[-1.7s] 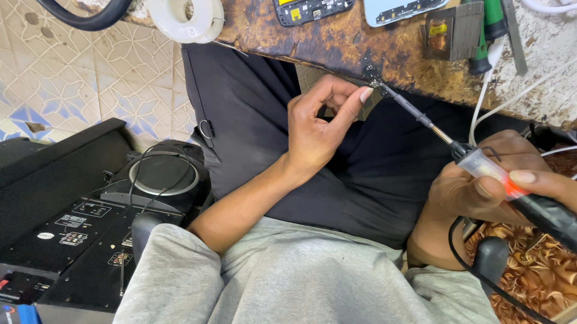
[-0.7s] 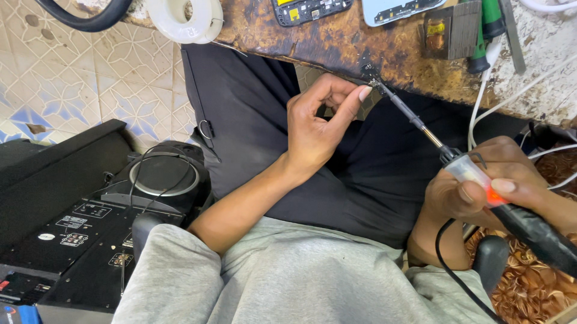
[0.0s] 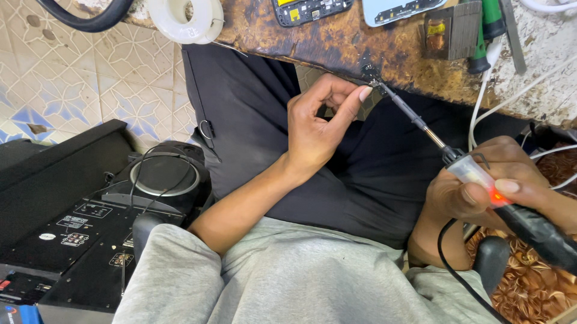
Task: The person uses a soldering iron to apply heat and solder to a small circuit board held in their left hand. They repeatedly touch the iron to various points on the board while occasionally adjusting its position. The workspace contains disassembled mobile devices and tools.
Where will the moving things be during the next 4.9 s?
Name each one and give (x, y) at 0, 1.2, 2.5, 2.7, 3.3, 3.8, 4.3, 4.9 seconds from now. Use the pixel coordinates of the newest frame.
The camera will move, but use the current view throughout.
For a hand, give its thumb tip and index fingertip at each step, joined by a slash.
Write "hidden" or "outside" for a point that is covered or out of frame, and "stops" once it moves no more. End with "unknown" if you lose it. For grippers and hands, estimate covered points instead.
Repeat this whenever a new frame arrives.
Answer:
right hand: (478, 186)/(503, 185) (468, 192)/(489, 186) (471, 187)/(497, 188) (473, 187)/(499, 186) (471, 189)/(496, 185) (468, 191)/(491, 184) (470, 188)/(496, 185) (466, 189)/(483, 186)

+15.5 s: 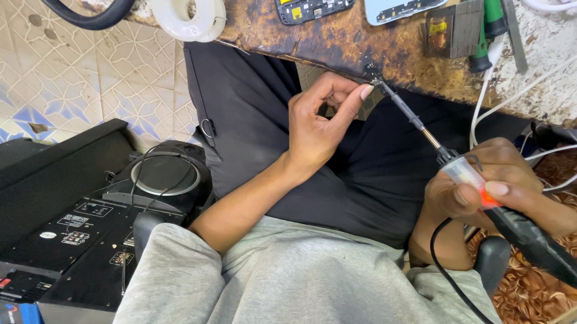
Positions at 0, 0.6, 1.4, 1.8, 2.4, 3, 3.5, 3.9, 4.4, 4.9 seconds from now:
soldering iron with black handle and red light: (460, 172) (458, 173) (458, 173) (463, 173) (433, 153) (456, 122) (536, 156) (538, 127) (521, 108) (520, 108)
small black circuit board: (376, 77) (376, 77) (376, 77) (376, 77) (313, 70) (321, 71) (368, 81) (373, 83) stops
left hand: (366, 91)/(360, 99) (366, 91)/(360, 99) (366, 91)/(359, 99) (366, 91)/(360, 98) (304, 84)/(304, 96) (312, 86)/(311, 98) (355, 93)/(350, 101) (360, 93)/(351, 102) stops
right hand: (469, 190)/(484, 185) (467, 190)/(493, 190) (467, 191)/(497, 189) (472, 196)/(487, 187) (448, 165)/(454, 142) (459, 143)/(472, 121) outside/(563, 163) (552, 115)/(554, 126) (562, 113)/(547, 107) (558, 113)/(548, 108)

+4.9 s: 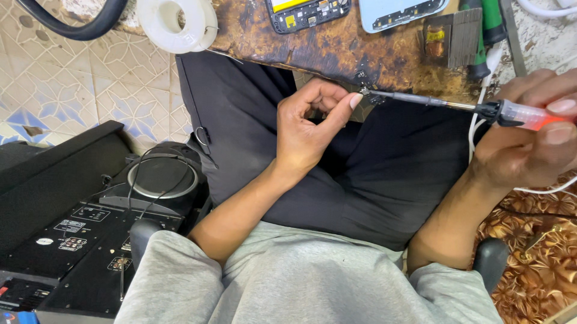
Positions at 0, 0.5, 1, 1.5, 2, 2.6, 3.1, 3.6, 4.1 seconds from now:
soldering iron with black handle and red light: (516, 114) (512, 114) (512, 118) (511, 121) (508, 128) (512, 134) (528, 139) (541, 171) (520, 140)
small black circuit board: (369, 89) (369, 89) (368, 88) (368, 89) (368, 88) (368, 88) (374, 94) (380, 97) (376, 92)
left hand: (357, 98)/(348, 106) (356, 98)/(348, 105) (358, 98)/(349, 105) (357, 98)/(348, 106) (357, 98)/(348, 105) (357, 98)/(348, 103) (364, 103)/(360, 110) (369, 106)/(360, 115) (365, 101)/(355, 115)
right hand: (554, 120)/(544, 114) (554, 123)/(546, 117) (553, 129)/(544, 121) (552, 134)/(543, 123) (549, 144)/(536, 137) (554, 153)/(537, 144) (566, 149)/(548, 149) (543, 192)/(528, 200) (550, 147)/(534, 136)

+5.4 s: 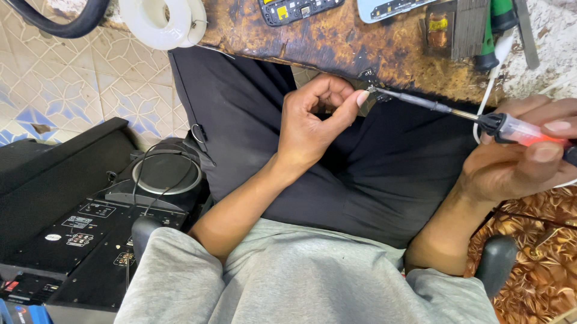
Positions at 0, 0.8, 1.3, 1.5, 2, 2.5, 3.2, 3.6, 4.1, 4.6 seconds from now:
soldering iron with black handle and red light: (518, 130) (513, 136) (508, 145) (510, 147) (505, 145) stops
right hand: (545, 138)/(542, 133) (542, 153)/(540, 141) (530, 166)/(536, 159) (536, 162)/(540, 158) (531, 170)/(541, 155) (528, 167)/(529, 157) (526, 167)/(527, 161) (531, 173)/(539, 159) (530, 172)/(538, 161) (524, 167)/(509, 163)

